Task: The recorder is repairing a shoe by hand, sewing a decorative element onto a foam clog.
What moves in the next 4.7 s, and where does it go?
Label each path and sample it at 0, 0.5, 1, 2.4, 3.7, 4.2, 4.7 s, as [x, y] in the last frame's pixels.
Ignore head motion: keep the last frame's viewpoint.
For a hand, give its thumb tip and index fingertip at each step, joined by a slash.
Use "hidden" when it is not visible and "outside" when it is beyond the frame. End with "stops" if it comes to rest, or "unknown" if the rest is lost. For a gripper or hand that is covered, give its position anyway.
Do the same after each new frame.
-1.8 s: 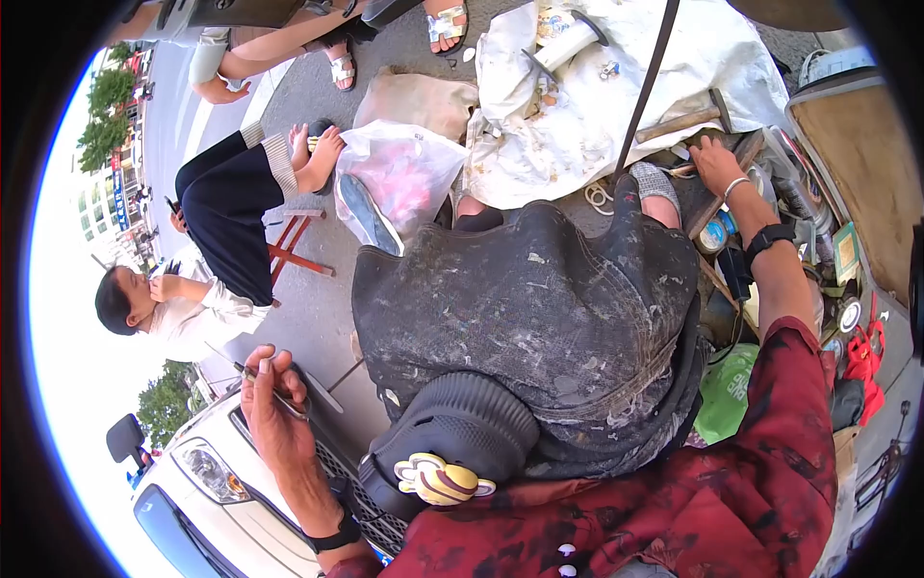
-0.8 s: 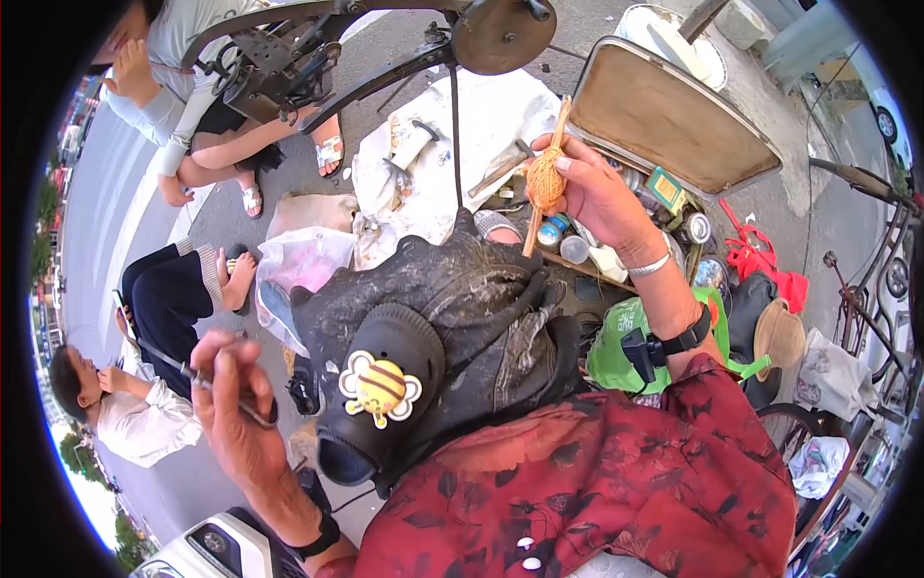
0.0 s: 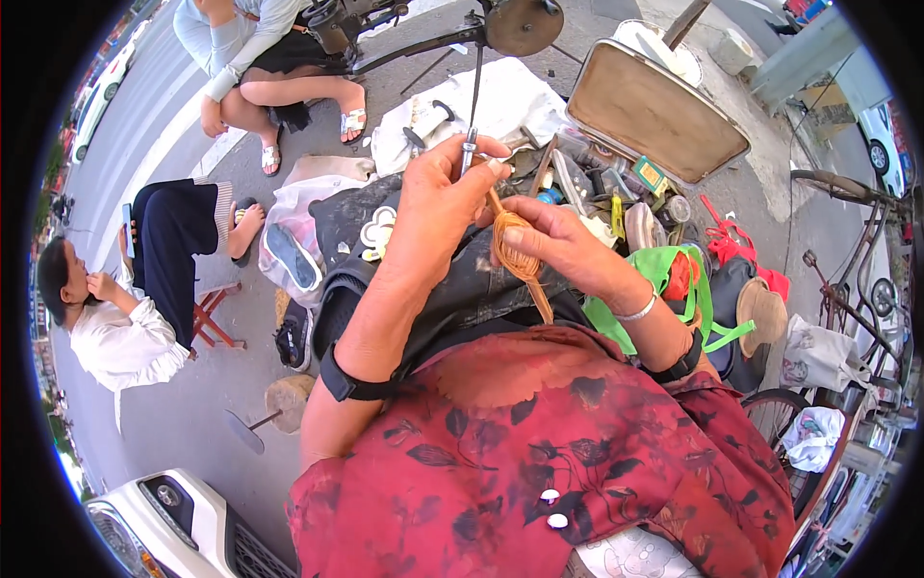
orange thread spool on wooden stick: [517, 246] [470, 318] [452, 309] stops
metal sewing awl: [469, 150] [341, 297] [462, 273] [580, 100] [424, 329] [532, 265] [725, 48]
left hand: [501, 159]/[507, 149] [379, 306]/[392, 274] [483, 293]/[483, 233] [261, 419]/[287, 407] unknown
right hand: [512, 233]/[488, 219] [521, 330]/[513, 303] [479, 291]/[483, 268] [609, 59]/[587, 67] [404, 388]/[362, 369] [492, 86]/[421, 113] unknown

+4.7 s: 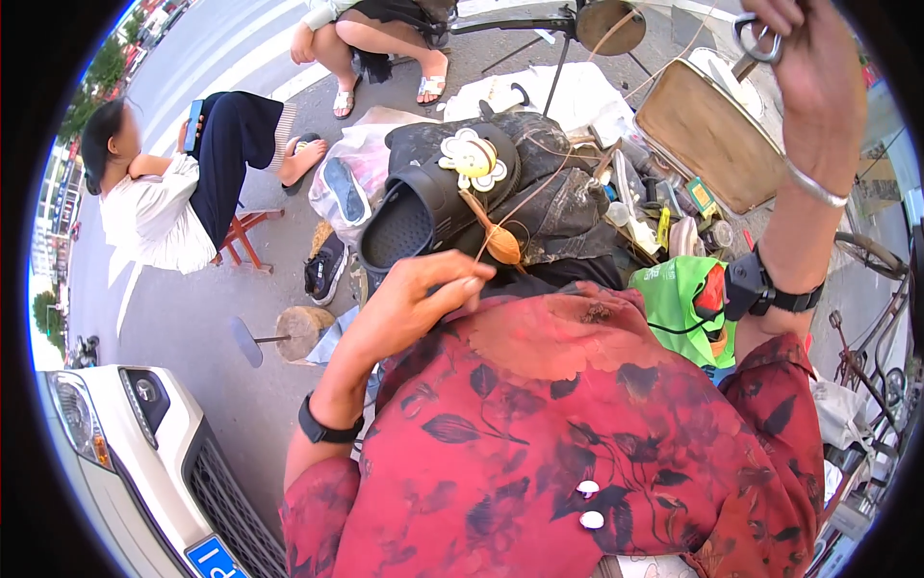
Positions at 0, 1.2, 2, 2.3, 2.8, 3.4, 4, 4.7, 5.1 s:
orange thread spool on wooden stick: [501, 243] [501, 243] [501, 243] [501, 243] [501, 243] [501, 243] [501, 243] [489, 253] [482, 258]
metal sewing awl: [761, 32] [544, 70] [483, 168] [541, 74] [517, 123] [555, 121] [547, 175] hidden hidden
left hand: [479, 284]/[474, 303] [348, 224]/[369, 211] [455, 242]/[442, 172] [391, 225]/[404, 199] [440, 218]/[402, 159] [389, 232]/[398, 222] [458, 203]/[466, 194] [444, 167]/[442, 180] [456, 173]/[447, 181]

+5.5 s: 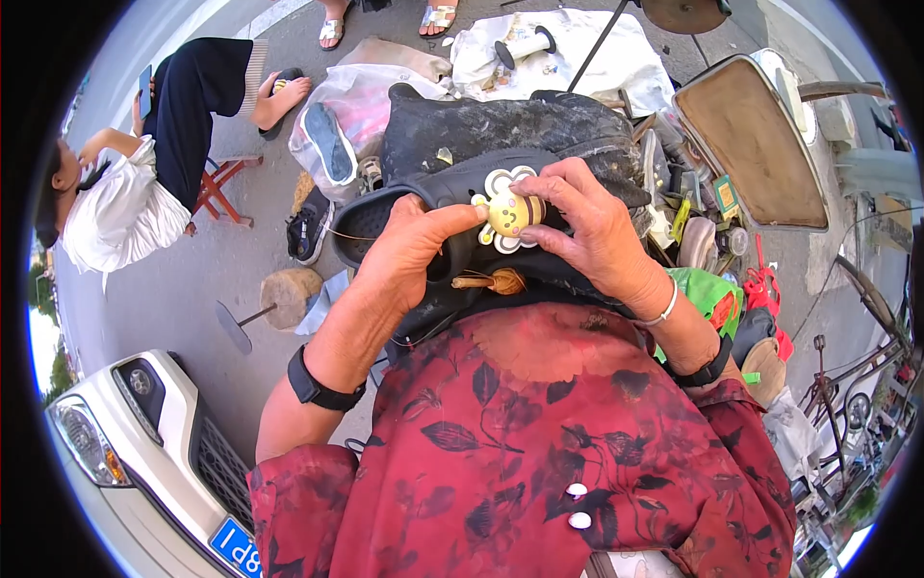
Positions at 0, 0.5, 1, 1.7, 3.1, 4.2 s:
metal sewing awl: hidden [572, 186] [574, 229] [589, 213] [557, 209] [549, 214]
left hand: [487, 213]/[487, 195] [499, 214]/[500, 201] [506, 225]/[507, 204] [512, 219]/[510, 200] [509, 226]/[504, 195] [514, 231]/[509, 205]
right hand: [536, 231]/[531, 186] [579, 210]/[561, 161] [587, 245]/[552, 206] [601, 228]/[578, 194] [584, 220]/[558, 202] [565, 224]/[538, 205]

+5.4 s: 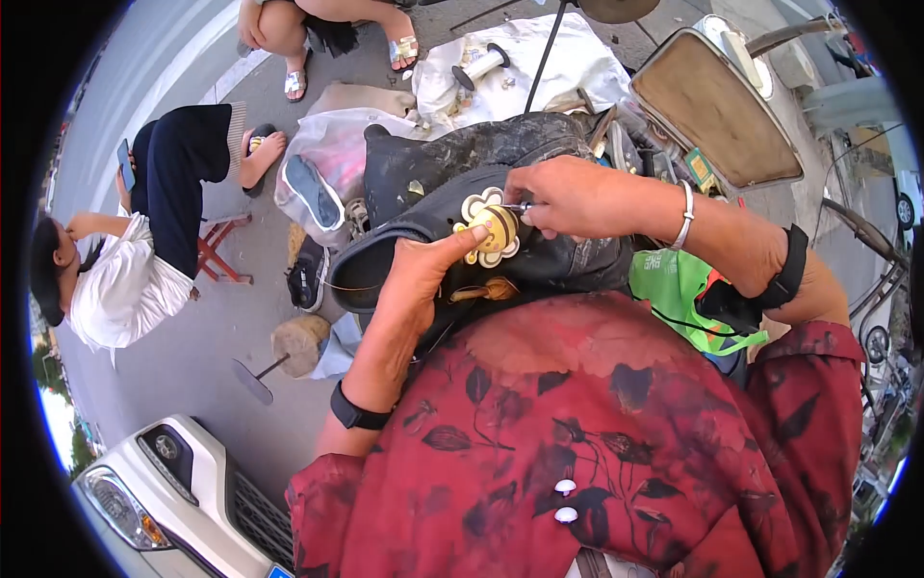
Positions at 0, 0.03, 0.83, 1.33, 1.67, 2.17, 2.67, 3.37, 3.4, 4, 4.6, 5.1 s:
black foam clog with bee charm: [430, 231] [432, 232] [418, 270] [418, 270] [418, 270] [435, 250] [437, 245] [421, 251] stops
metal sewing awl: [523, 208] [524, 210] [558, 213] [558, 213] [558, 213] [530, 214] [522, 212] [531, 209] [530, 207] [526, 206] [505, 212] [509, 214]
left hand: [490, 236]/[489, 221] [489, 233]/[487, 221] [358, 277]/[365, 234] [445, 383]/[453, 372] [426, 391]/[429, 386] [412, 271]/[428, 269] [446, 244]/[456, 235] [461, 234]/[477, 218] [461, 232]/[478, 217] [447, 224]/[464, 213] [465, 228]/[459, 210] [498, 241]/[492, 217]
right hand: [539, 217]/[527, 204] [539, 218]/[525, 203] [419, 359]/[420, 356] [518, 281]/[517, 295] [498, 315]/[498, 330] [551, 216]/[546, 201] [548, 218]/[547, 207] [552, 220]/[537, 203] [551, 218]/[536, 201] [546, 211]/[528, 198] [513, 218]/[524, 211] [512, 225]/[521, 207]

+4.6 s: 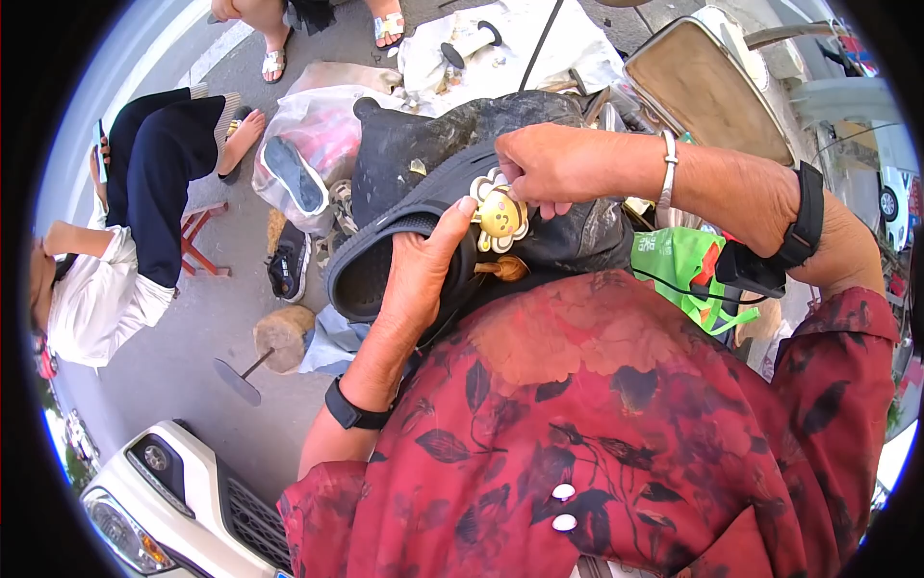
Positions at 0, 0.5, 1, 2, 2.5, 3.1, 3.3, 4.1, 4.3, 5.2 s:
black foam clog with bee charm: [429, 228] [424, 223] [426, 223] [433, 227] [437, 222] [532, 206] [504, 197] [441, 226] [440, 232] [466, 212]
metal sewing awl: [513, 185] [517, 188] [536, 193] [543, 196] [549, 192] hidden hidden hidden hidden hidden
left hand: [476, 201]/[463, 182] [510, 215]/[500, 190] [502, 191]/[491, 185] [498, 193]/[483, 184] [496, 190]/[476, 179] [571, 171]/[573, 162] [530, 178]/[532, 166] [490, 303]/[479, 264] [500, 316]/[487, 292] [482, 278]/[472, 239]
right hand: [522, 191]/[531, 184] [521, 198]/[529, 180] [542, 202]/[529, 181] [559, 198]/[523, 179] [560, 199]/[526, 180] [535, 221]/[523, 199] [529, 219]/[513, 191] [580, 236]/[552, 200] [582, 239]/[554, 206] [543, 227]/[542, 210]

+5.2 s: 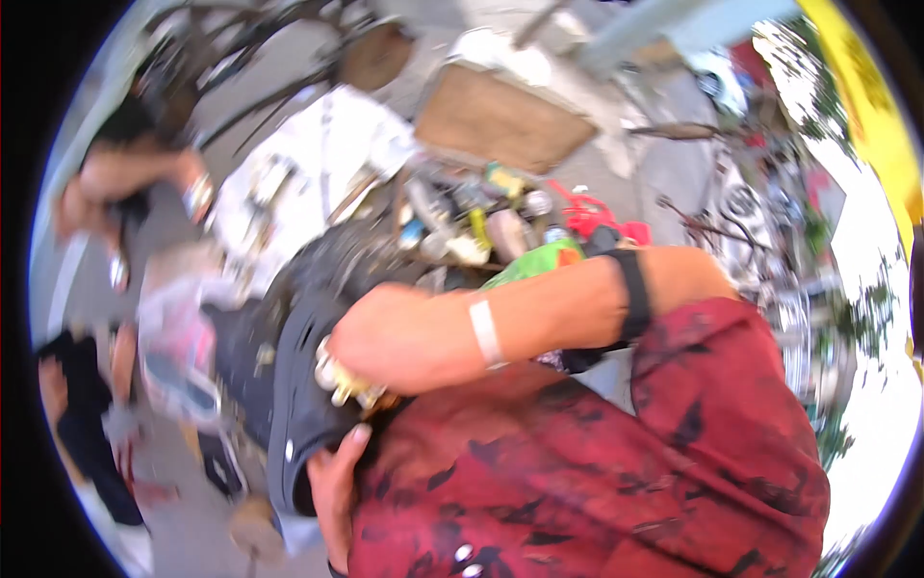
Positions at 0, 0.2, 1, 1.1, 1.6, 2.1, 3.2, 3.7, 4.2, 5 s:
black foam clog with bee charm: [318, 397] [317, 401] [311, 427] [311, 427] [311, 427] [311, 427] [288, 415] hidden hidden hidden
left hand: [368, 433]/[343, 399] [347, 422]/[327, 386] [296, 482]/[276, 444] [298, 505]/[261, 462] [346, 509]/[302, 469] [329, 500]/[292, 460] [294, 470]/[293, 460] unknown
right hand: [386, 368]/[378, 352] [349, 375]/[345, 362] [361, 367]/[344, 351] [372, 439]/[344, 419] [361, 482]/[352, 470] [359, 454]/[354, 439] [338, 381]/[331, 370] [312, 347]/[304, 334] [316, 337]/[312, 326] [309, 338]/[310, 327]

